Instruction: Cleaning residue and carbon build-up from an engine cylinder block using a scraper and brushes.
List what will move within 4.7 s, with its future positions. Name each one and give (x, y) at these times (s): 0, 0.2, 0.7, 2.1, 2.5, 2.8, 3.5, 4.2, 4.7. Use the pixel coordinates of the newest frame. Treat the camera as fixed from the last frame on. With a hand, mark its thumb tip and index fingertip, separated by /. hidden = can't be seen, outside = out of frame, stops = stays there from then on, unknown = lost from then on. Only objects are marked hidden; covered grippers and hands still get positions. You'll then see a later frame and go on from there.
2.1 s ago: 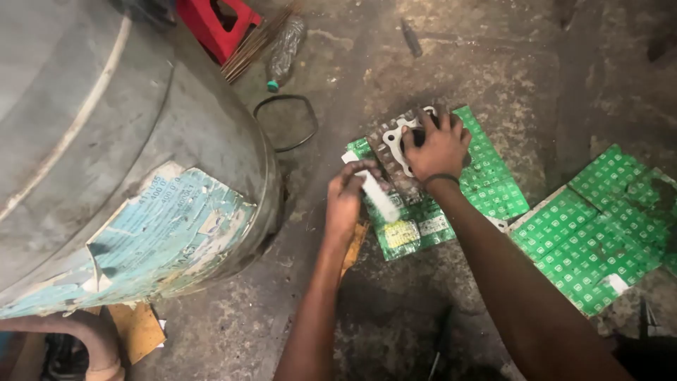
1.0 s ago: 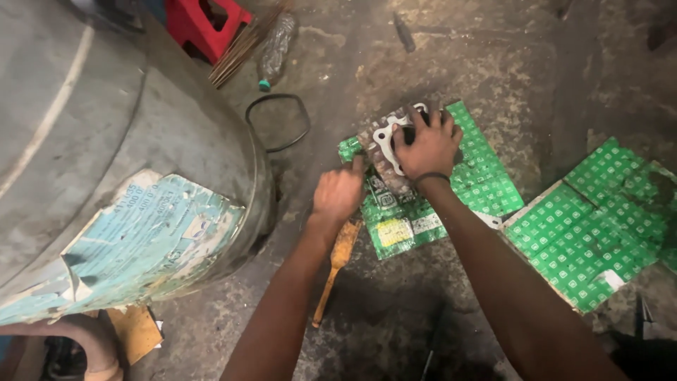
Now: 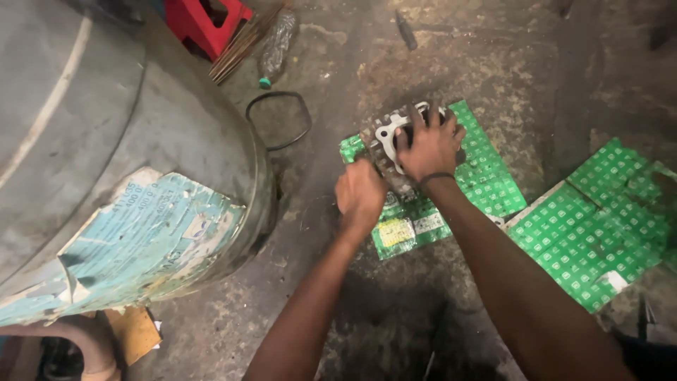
left hand: (378, 176)/(372, 176) (364, 177)/(364, 179) (363, 176)/(357, 153) (358, 175)/(359, 153) (372, 183)/(365, 159) (369, 176)/(368, 169) (359, 170)/(359, 155) (372, 168)/(375, 175) (374, 174)/(374, 177)
right hand: (399, 133)/(411, 105) (407, 146)/(412, 104) (414, 141)/(416, 102) (411, 137)/(419, 103) (408, 136)/(417, 104) (408, 136)/(417, 101) (411, 137)/(419, 105) (412, 136)/(416, 104) (415, 145)/(415, 104)

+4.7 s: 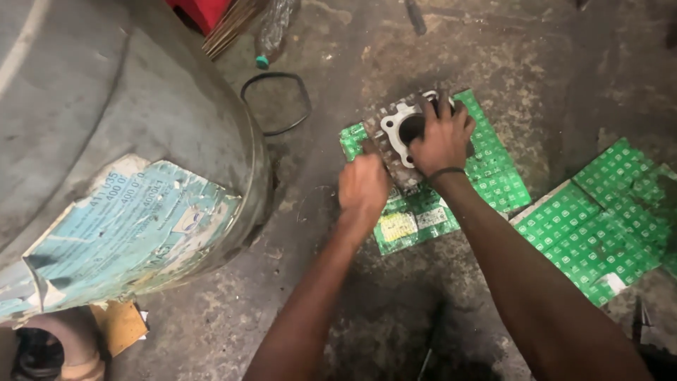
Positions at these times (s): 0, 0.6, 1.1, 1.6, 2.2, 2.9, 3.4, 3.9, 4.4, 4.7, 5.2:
flat metal scraper blade: hidden hidden hidden hidden (383, 256) hidden hidden hidden hidden (370, 174) (371, 170)
left hand: (377, 169)/(377, 173) (359, 170)/(360, 148) (356, 177)/(355, 164) (369, 174)/(368, 172) (383, 238)/(379, 223) (376, 223)/(374, 204) (352, 183)/(349, 183) (361, 194)/(357, 193) (367, 187)/(365, 190) (373, 185)/(364, 186) (378, 179)/(370, 182)
right hand: (420, 140)/(423, 98) (422, 135)/(434, 98) (423, 128)/(437, 93) (421, 130)/(437, 93) (419, 142)/(435, 102) (409, 151)/(444, 117) (403, 176)/(430, 105) (402, 176)/(429, 105) (404, 174)/(431, 105) (405, 178)/(433, 109) (404, 185)/(431, 107)

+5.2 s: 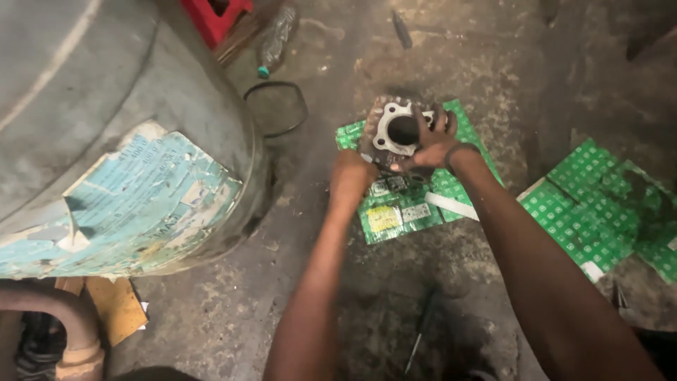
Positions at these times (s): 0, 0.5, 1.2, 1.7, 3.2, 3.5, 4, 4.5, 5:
flat metal scraper blade: (366, 159) (365, 159) (361, 174) (365, 151) hidden hidden hidden hidden hidden
left hand: (372, 166)/(365, 170) (369, 167)/(368, 180) (361, 185)/(355, 192) (360, 162)/(355, 147) (361, 203)/(358, 202) (348, 157)/(342, 152) (362, 189)/(360, 188) (359, 153)/(349, 155) (367, 193)/(364, 196)

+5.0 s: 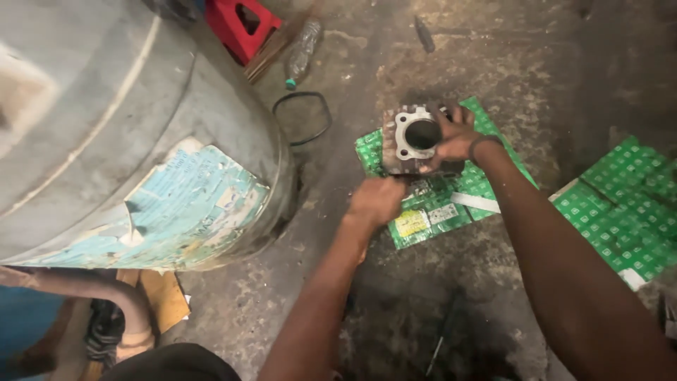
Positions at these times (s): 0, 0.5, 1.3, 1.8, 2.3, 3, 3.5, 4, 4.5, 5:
left hand: (386, 194)/(383, 197) (362, 161)/(368, 157) (378, 171)/(375, 167) (386, 154)/(375, 148) (388, 157)/(385, 159) (385, 160)/(377, 159) (384, 164)/(387, 167) (384, 152)/(376, 149) (388, 160)/(380, 160) (376, 167)/(370, 161)
right hand: (427, 173)/(434, 104) (423, 172)/(444, 100) (413, 167)/(452, 99) (412, 163)/(452, 100) (410, 166)/(452, 99) (413, 164)/(450, 105) (416, 161)/(458, 103) (420, 153)/(471, 95) (431, 148)/(467, 94) (422, 151)/(455, 102)

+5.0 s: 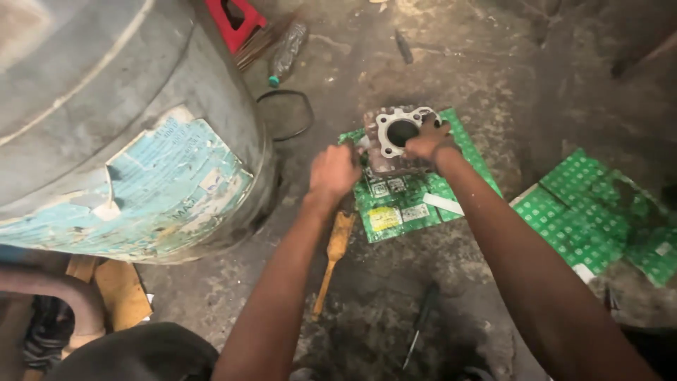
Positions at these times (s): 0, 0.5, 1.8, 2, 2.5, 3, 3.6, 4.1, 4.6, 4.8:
flat metal scraper blade: (362, 145) hidden hidden hidden hidden (331, 85) (355, 128) (346, 113) (354, 113) (357, 114)
left hand: (361, 168)/(355, 162) (358, 155)/(356, 146) (364, 185)/(364, 186) (345, 190)/(341, 181) (334, 142)/(333, 131) (329, 85)/(320, 73) (309, 84)/(332, 92) (293, 66)/(312, 87) (346, 78)/(355, 95) (336, 71)/(347, 96)
right hand: (403, 157)/(435, 113) (394, 155)/(433, 102) (399, 165)/(415, 102) (397, 151)/(419, 100) (391, 131)/(425, 105) (399, 128)/(430, 114) (400, 109)/(407, 95) (407, 111)/(410, 99) stops

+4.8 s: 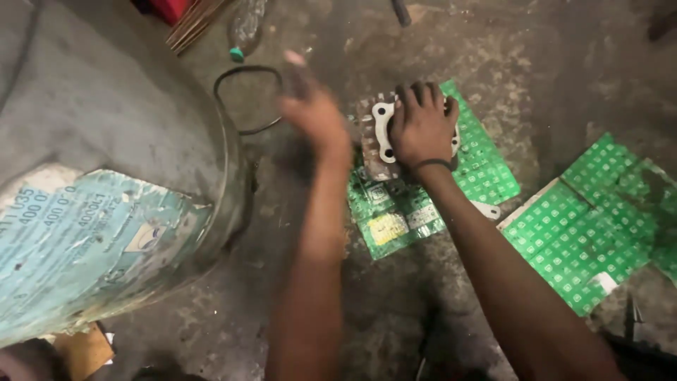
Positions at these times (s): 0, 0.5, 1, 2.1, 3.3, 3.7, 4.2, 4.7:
left hand: (296, 59)/(315, 90) (271, 53)/(303, 86) (316, 63)/(324, 69) (303, 51)/(327, 61) (349, 83)/(358, 100) (348, 86)/(357, 102) (301, 55)/(328, 87) (347, 93)/(361, 107)
right hand: (397, 106)/(402, 87) (399, 101)/(403, 85) (396, 107)/(401, 85) (393, 101)/(399, 81) stops

